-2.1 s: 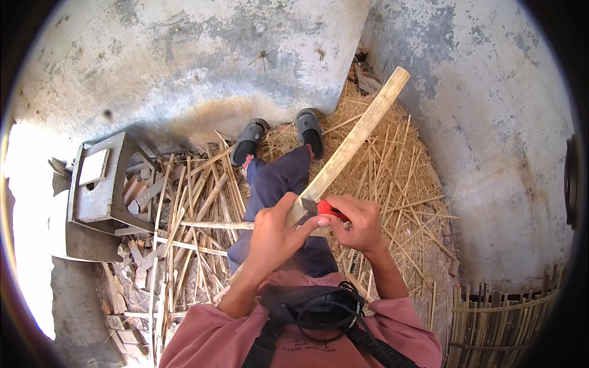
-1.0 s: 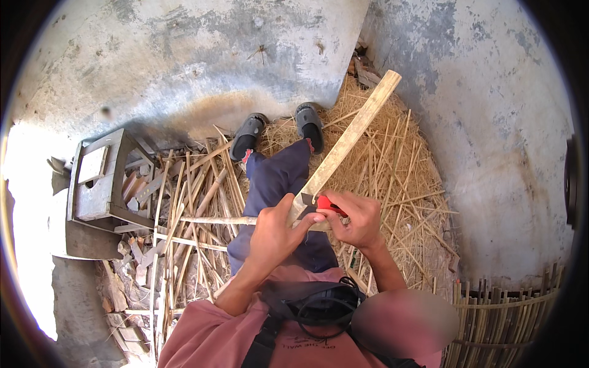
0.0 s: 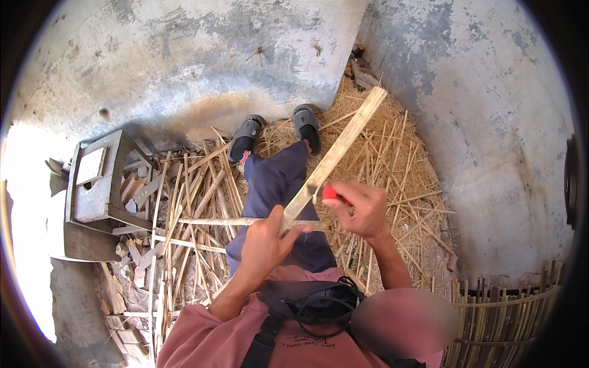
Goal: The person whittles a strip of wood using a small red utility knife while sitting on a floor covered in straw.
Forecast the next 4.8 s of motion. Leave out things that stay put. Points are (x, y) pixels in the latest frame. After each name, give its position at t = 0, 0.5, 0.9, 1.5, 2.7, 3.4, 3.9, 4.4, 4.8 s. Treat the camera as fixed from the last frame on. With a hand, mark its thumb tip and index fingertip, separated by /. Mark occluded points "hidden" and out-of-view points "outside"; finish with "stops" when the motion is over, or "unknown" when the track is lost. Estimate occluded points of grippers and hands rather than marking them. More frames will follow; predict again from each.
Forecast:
flat bamboo strip: (316, 180) (308, 216) (290, 193) (340, 178) (344, 161) (342, 159) (344, 164) (351, 163) (354, 158)
red utility knife: (329, 193) (403, 125) (380, 180) (370, 175) (335, 213) (331, 207) (334, 209) (339, 207) (335, 209)
left hand: (308, 227)/(284, 222) (298, 249)/(277, 242) (280, 221)/(267, 225) (323, 214)/(323, 207) (331, 232)/(321, 203) (333, 218)/(323, 196) (330, 218)/(322, 199) (331, 216)/(323, 190) (328, 214)/(328, 203)
right hand: (326, 199)/(331, 185) (398, 130)/(398, 132) (378, 181)/(380, 179) (360, 180)/(365, 167) (328, 221)/(332, 204) (328, 215)/(332, 198) (327, 213)/(335, 199) (333, 216)/(338, 199) (327, 217)/(334, 201)

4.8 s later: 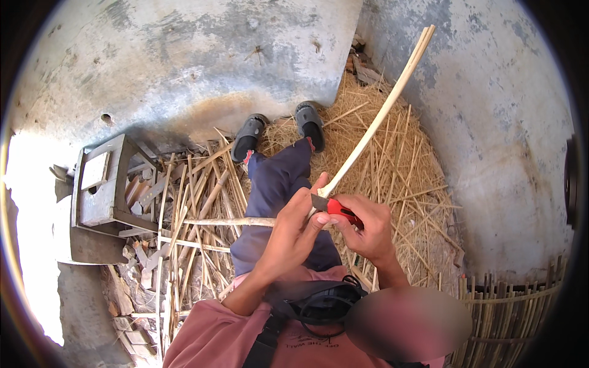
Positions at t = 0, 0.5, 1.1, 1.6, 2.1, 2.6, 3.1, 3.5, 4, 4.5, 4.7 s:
flat bamboo strip: (354, 155) (351, 147) (342, 141) (348, 147) (346, 145) (345, 145) (348, 148) (346, 158) (339, 158) (312, 152) (300, 157)
red utility knife: (336, 208) (332, 206) (329, 204) (328, 205) (327, 202) (326, 204) (327, 202) (328, 200) (326, 192) (394, 150) (401, 155)
left hand: (328, 213)/(330, 201) (327, 208)/(330, 197) (325, 207)/(321, 184) (324, 206)/(321, 195) (323, 203)/(318, 188) (321, 204)/(320, 186) (320, 201)/(322, 182) (321, 199)/(318, 190) (319, 191)/(312, 200) (316, 197)/(294, 212) (314, 197)/(295, 204)
right hand: (328, 216)/(335, 199) (325, 214)/(331, 197) (330, 214)/(330, 192) (328, 216)/(328, 193) (326, 213)/(327, 191) (325, 216)/(327, 195) (326, 214)/(330, 192) (328, 212)/(331, 190) (326, 202)/(330, 184) (391, 156)/(392, 144) (395, 161)/(396, 151)

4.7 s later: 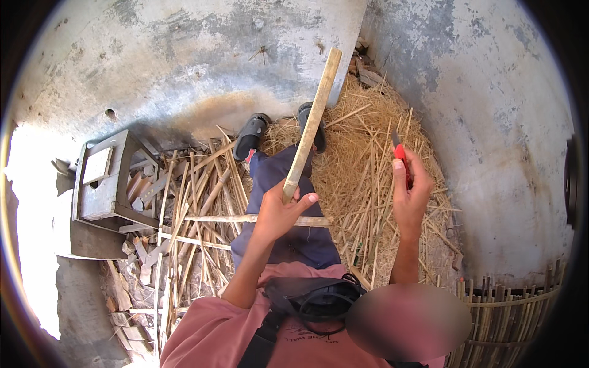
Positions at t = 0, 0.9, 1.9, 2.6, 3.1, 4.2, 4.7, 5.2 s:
flat bamboo strip: (302, 155) (329, 145) (324, 148) (327, 140) (327, 142) (320, 161) (319, 166) (317, 178)
red utility knife: (400, 155) (321, 191) (322, 186) (322, 182) (322, 180) (345, 143) (364, 102) (376, 80)
left hand: (315, 195)/(296, 201) (316, 192)/(310, 185) (316, 189)/(306, 187) (323, 190)/(308, 188) (317, 189)/(310, 186) (320, 190)/(308, 199) (313, 192)/(303, 199) (303, 201)/(296, 206)
right hand: (394, 161)/(396, 151) (317, 199)/(321, 185) (317, 194)/(324, 181) (319, 190)/(323, 175) (315, 189)/(325, 174) (339, 149)/(345, 142) (358, 105)/(359, 102) (370, 84)/(372, 84)

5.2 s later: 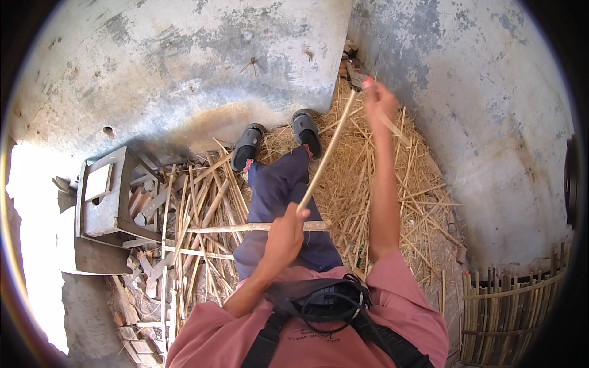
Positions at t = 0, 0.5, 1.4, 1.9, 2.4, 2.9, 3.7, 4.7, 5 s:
flat bamboo strip: (314, 183) (290, 187) (332, 188) (338, 188) (336, 189) (334, 189) (306, 153) (307, 149) (312, 149)
red utility knife: (367, 84) (377, 196) (368, 173) (372, 180) (371, 179) (376, 174) (312, 214) (311, 209) (313, 208)
left hand: (302, 207)/(296, 212) (271, 205)/(286, 229) (312, 221)/(311, 220) (306, 209)/(308, 231) (308, 213)/(310, 233) (318, 231)/(310, 225) (318, 222)/(304, 198) (315, 219)/(302, 193) (316, 219)/(304, 188)
right hand: (361, 88)/(364, 87) (384, 179)/(377, 184) (349, 173)/(345, 159) (348, 183)/(345, 172) (347, 182)/(345, 169) (359, 178)/(358, 163) (306, 224)/(313, 207) (305, 217)/(311, 200) (309, 215)/(313, 199)

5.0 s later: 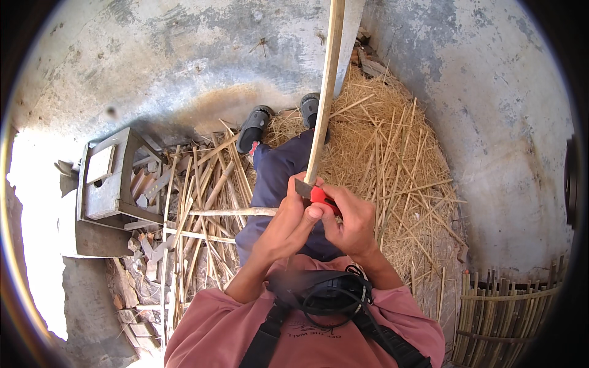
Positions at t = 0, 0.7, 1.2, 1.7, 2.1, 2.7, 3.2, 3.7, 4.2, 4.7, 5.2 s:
flat bamboo strip: (320, 132) (322, 131) (321, 131) (324, 132) (322, 133) (334, 160) (321, 165) (330, 170) (332, 170) (333, 171) (332, 166)
red utility knife: (319, 196) (318, 189) (320, 183) (318, 186) (325, 183) (367, 153) (345, 179) (327, 200) (327, 204) (327, 204) (330, 198)
left hand: (322, 208)/(310, 174) (324, 197)/(312, 170) (322, 191)/(310, 168) (324, 194)/(308, 154) (322, 194)/(308, 160) (308, 191)/(318, 193) (323, 212)/(305, 181) (329, 221)/(311, 184) (330, 218)/(318, 184) (329, 218)/(319, 189) (330, 210)/(318, 188)
right hand: (314, 203)/(320, 186) (314, 196)/(319, 179) (311, 191)/(318, 173) (313, 195)/(319, 178) (320, 191)/(324, 174) (347, 153)/(344, 138) (338, 184)/(342, 170) (320, 208)/(327, 193) (322, 210)/(328, 197) (321, 211)/(326, 195) (323, 204)/(330, 191)

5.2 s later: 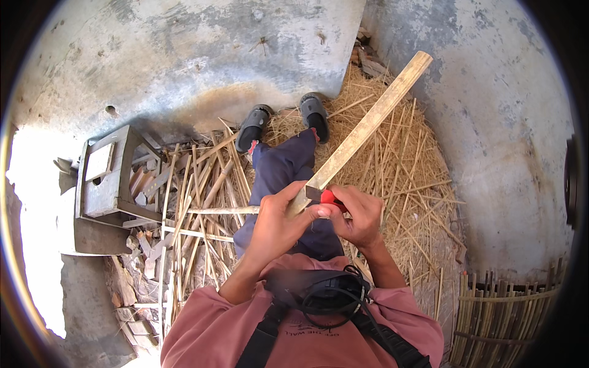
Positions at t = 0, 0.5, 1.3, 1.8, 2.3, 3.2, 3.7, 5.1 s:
flat bamboo strip: (331, 166) (335, 166) (333, 163) (334, 166) (332, 169) (315, 159) (335, 148) (336, 134)
red utility knife: (329, 198) (324, 205) (327, 199) (329, 197) (331, 192) (369, 165) (334, 186) (331, 163)
left hand: (329, 210)/(317, 187) (326, 220)/(324, 184) (327, 210)/(325, 190) (320, 206)/(314, 195) (324, 200)/(312, 197) (321, 211)/(303, 189) (328, 200)/(313, 175) (327, 170)/(322, 168)
right hand: (322, 204)/(329, 190) (319, 213)/(325, 197) (319, 206)/(329, 191) (324, 203)/(330, 189) (326, 198)/(334, 185) (364, 170)/(364, 160) (327, 196)/(333, 178) (328, 169)/(332, 157)

